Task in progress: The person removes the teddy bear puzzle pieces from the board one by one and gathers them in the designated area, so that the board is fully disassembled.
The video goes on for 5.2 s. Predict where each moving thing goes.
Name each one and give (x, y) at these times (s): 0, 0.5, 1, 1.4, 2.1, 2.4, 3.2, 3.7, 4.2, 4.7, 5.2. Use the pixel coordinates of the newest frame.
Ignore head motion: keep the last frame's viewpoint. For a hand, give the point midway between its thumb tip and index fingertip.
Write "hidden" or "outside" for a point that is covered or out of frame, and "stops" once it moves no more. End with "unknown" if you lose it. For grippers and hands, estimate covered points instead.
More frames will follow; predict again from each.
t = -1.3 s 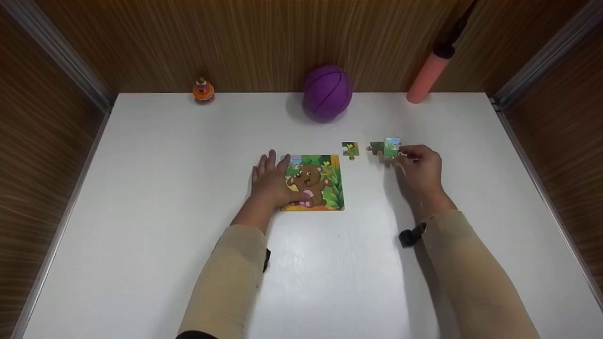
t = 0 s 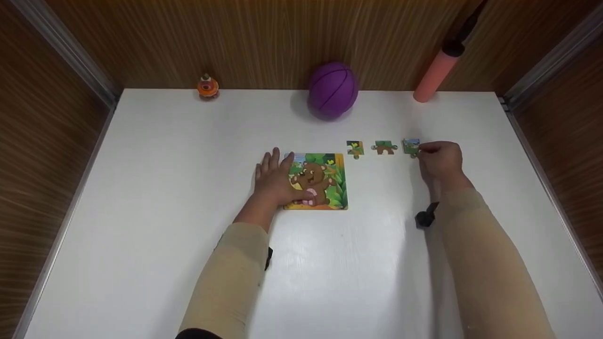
right hand: (424, 150) (424, 149) (426, 150) (405, 160) (356, 174) (345, 177) stops

